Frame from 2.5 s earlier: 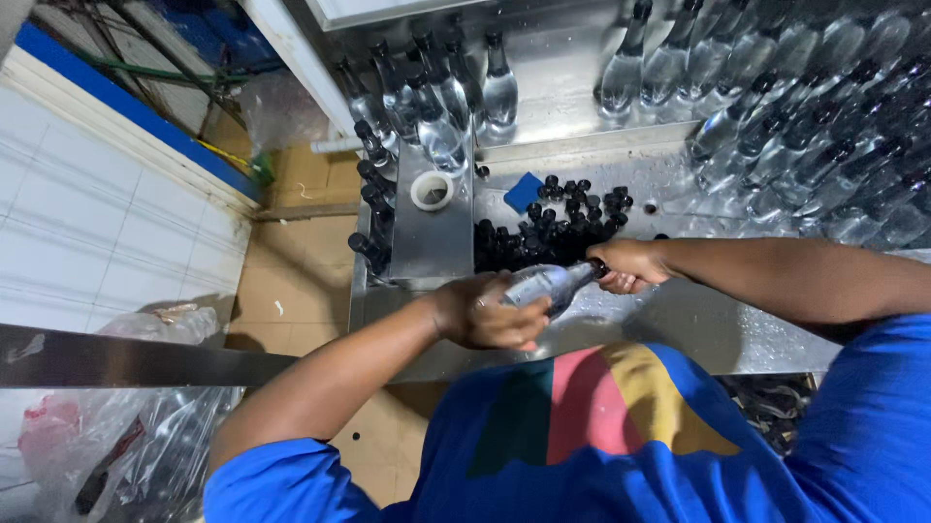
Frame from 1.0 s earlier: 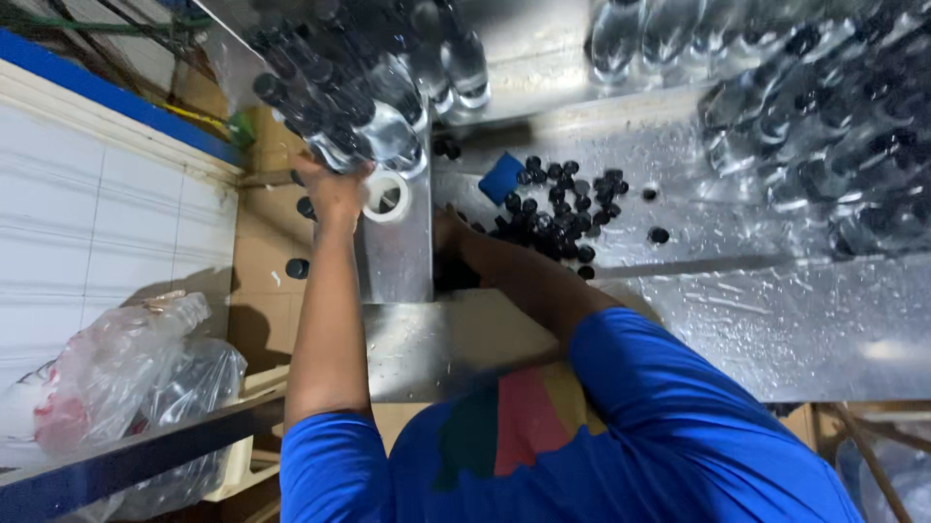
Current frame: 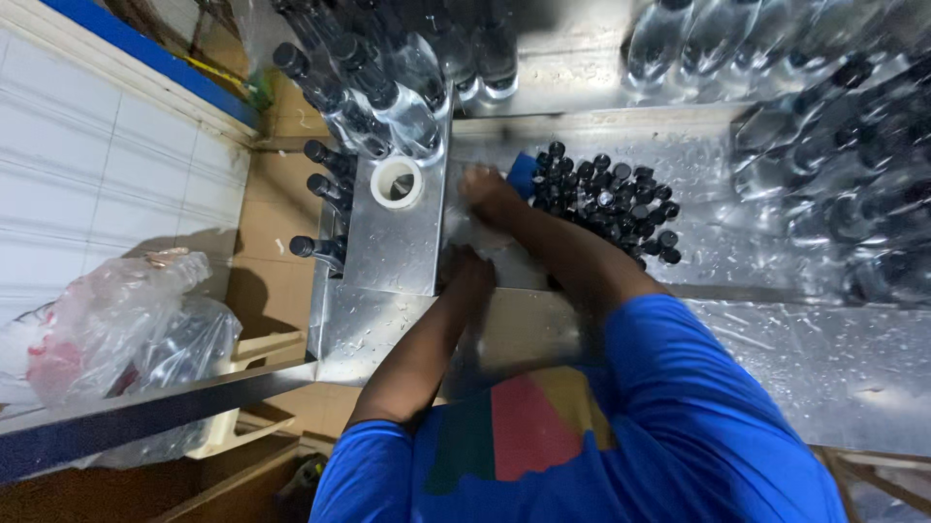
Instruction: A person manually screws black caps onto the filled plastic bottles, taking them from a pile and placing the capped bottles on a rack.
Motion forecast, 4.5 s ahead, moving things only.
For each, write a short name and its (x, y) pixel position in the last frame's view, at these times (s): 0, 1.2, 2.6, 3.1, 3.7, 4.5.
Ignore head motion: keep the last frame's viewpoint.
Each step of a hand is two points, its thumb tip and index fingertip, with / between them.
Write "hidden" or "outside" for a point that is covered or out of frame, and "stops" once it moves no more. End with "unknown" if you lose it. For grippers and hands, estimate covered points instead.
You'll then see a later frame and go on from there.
clear bottle with black cap: (655, 41) (644, 52) (545, 263) (318, 220) (314, 209) (309, 216)
clear bottle with black cap: hidden hidden hidden hidden (856, 216) (597, 272)
pile of black bottle caps: (604, 206) (614, 238) stops
left hand: (497, 269)/(474, 255) (520, 249)/(520, 221) (523, 294)/(511, 248) (359, 238)/(288, 219) (358, 207)/(277, 199) (487, 235)/(517, 233)
right hand: (455, 198)/(460, 189) (651, 43)/(649, 41) (658, 218)/(653, 279) (724, 248)/(713, 225) (917, 161)/outside (706, 239)/(698, 234)

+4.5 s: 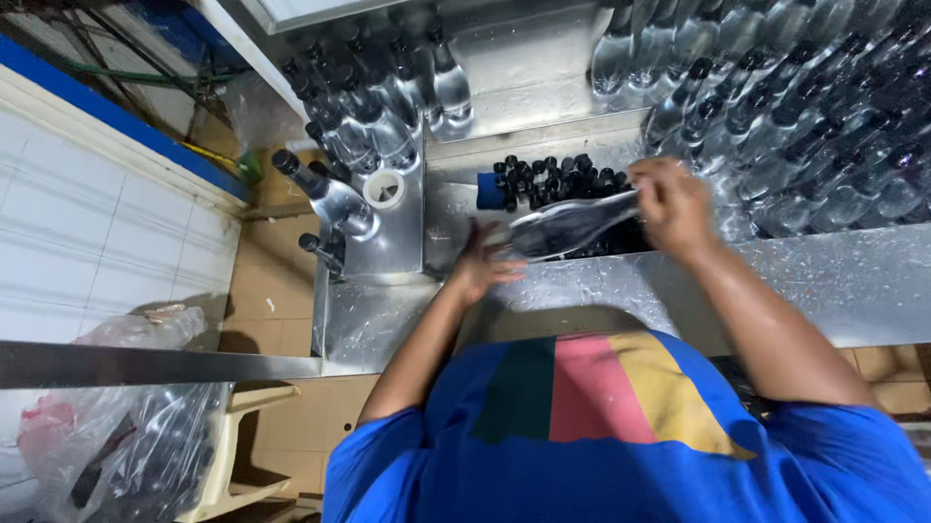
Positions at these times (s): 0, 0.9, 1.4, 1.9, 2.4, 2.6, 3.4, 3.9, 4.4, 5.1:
clear bottle with black cap: (564, 228) (455, 230) (465, 240) (460, 243) (485, 294) (463, 269) (378, 199) stops
clear bottle with black cap: hidden hidden hidden hidden hidden hidden hidden hidden (686, 135) (521, 257)
left hand: (474, 214)/(498, 219) (409, 240)/(410, 223) (443, 252)/(425, 229) (421, 245)/(413, 230) (479, 345)/(477, 331) (459, 315)/(455, 299) (427, 225)/(351, 219) (424, 243)/(350, 242) (476, 255)/(428, 239) (473, 242)/(486, 242)
right hand: (637, 182)/(632, 180) (544, 201)/(533, 186) (537, 201)/(529, 197) (530, 190)/(549, 219) (533, 282)/(568, 286) (511, 225)/(531, 247) (544, 241)/(554, 251) (745, 98)/(738, 99) (696, 96)/(698, 94) (581, 207)/(566, 226)

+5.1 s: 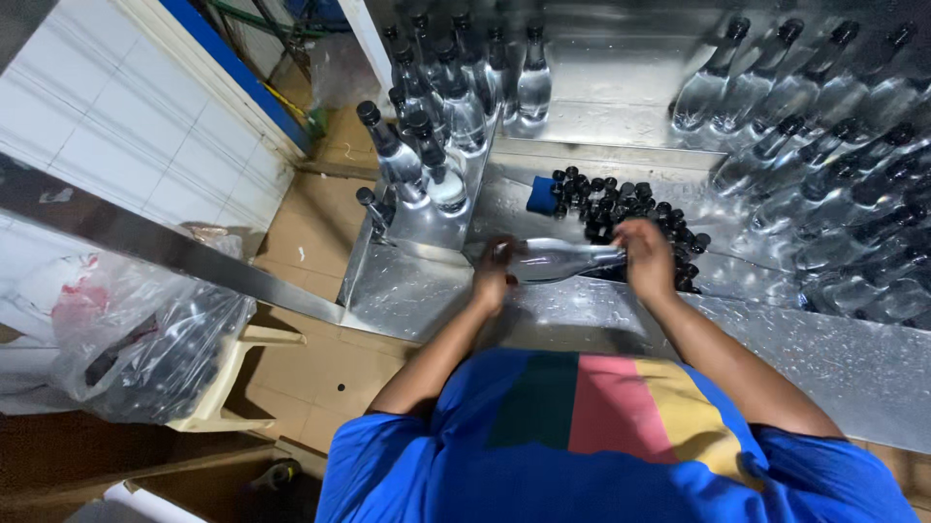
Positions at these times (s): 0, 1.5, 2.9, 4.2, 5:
clear bottle with black cap: (560, 260) (443, 238) (380, 193) stops
clear bottle with black cap: hidden hidden (865, 268) (569, 266) (440, 234)
left hand: (517, 235)/(528, 239) (463, 272)/(418, 238) (502, 252)/(478, 231) (533, 242)/(528, 253) (470, 258)/(429, 231)
right hand: (632, 227)/(612, 241) (489, 208)/(505, 230) (902, 252)/(907, 241) (642, 242)/(644, 234) (440, 203)/(450, 184)

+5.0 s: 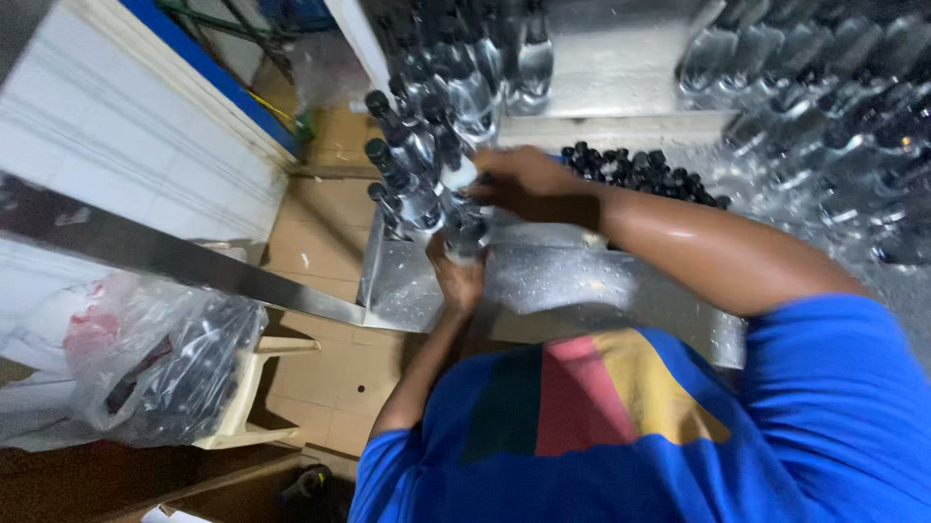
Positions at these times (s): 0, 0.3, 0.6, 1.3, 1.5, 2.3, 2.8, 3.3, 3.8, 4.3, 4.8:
clear bottle with black cap: (465, 230) (445, 202) stops
clear bottle with black cap: hidden hidden hidden (756, 123) (753, 131) (639, 205) (555, 255) (508, 275) (507, 311) (405, 297) (371, 247)
left hand: (494, 251)/(449, 228) (485, 226)/(424, 218) (491, 235)/(425, 232) (535, 266)/(506, 249) (537, 265)/(511, 248) (523, 243)/(538, 253) (504, 244)/(508, 245) (471, 266)/(471, 274) (499, 342)/(490, 318) (433, 284)/(381, 275) (411, 248)/(340, 241)
right hand: (462, 197)/(468, 178) (462, 200)/(470, 165) (601, 246)/(609, 251) (775, 79)/(787, 63) (775, 89)/(790, 75) (670, 180)/(676, 179) (612, 228)/(612, 211) (557, 258)/(570, 247) (541, 291)/(564, 302) (494, 260)/(516, 265) (577, 211)/(577, 200)

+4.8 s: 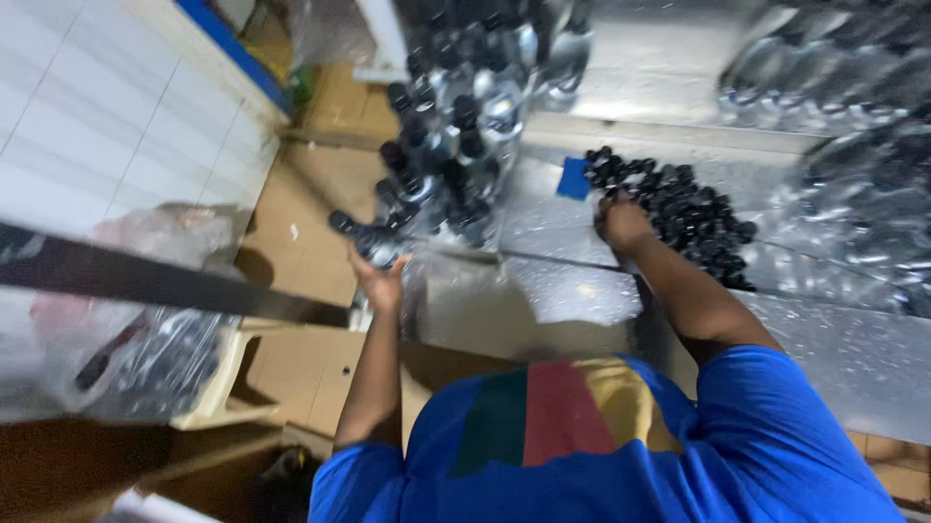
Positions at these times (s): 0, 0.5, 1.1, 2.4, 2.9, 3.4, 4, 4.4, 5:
clear bottle with black cap: hidden hidden hidden (591, 280) (572, 284) (530, 300) (460, 311) (397, 278) (400, 261)
left hand: (417, 247)/(340, 234) (422, 294)/(363, 285) (479, 286)/(440, 273) (531, 258)/(552, 268) (528, 262)/(532, 268) (487, 279)/(490, 284) (446, 323)/(444, 302) (438, 272)/(367, 265) (438, 267)/(385, 281)
right hand: (595, 218)/(595, 206) (605, 230)/(603, 213) (582, 206)/(572, 191) (660, 214)/(649, 215) (639, 262)/(633, 249) (588, 285)/(601, 273) (506, 277)/(530, 306) (613, 225)/(608, 231) (724, 263)/(727, 241)

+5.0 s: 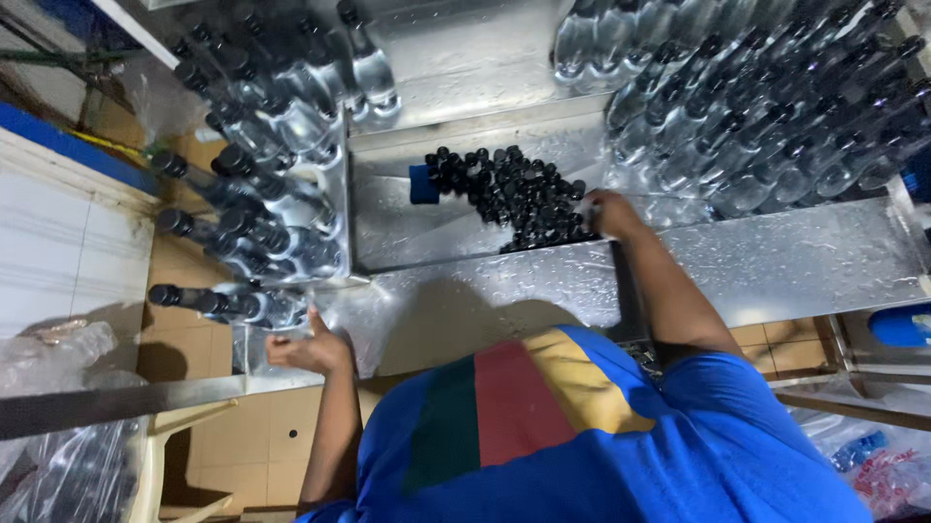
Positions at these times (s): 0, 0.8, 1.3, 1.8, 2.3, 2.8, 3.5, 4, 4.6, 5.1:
clear bottle with black cap: hidden (644, 129) (522, 222) (455, 290) (383, 316) (284, 383) (236, 341) (223, 347) stops
clear bottle with black cap: hidden hidden hidden hidden hidden hidden hidden (696, 149) (651, 191) (455, 275)
left hand: (315, 302)/(260, 333) (405, 285)/(381, 285) (425, 261)/(450, 266) (410, 275)/(422, 278) (345, 309)/(347, 304) (331, 375)/(273, 362) (274, 326)/(199, 360) (365, 303)/(347, 299) (441, 260)/(435, 255) (428, 274)/(425, 264)
right hand: (575, 221)/(574, 201) (662, 91)/(659, 76) (559, 190)/(558, 184) (488, 259)/(497, 260) (435, 257)/(459, 278) (316, 359)/(348, 354) (433, 252)/(424, 238) (716, 105)/(740, 89) (657, 172)/(667, 156) (495, 233)/(483, 243)

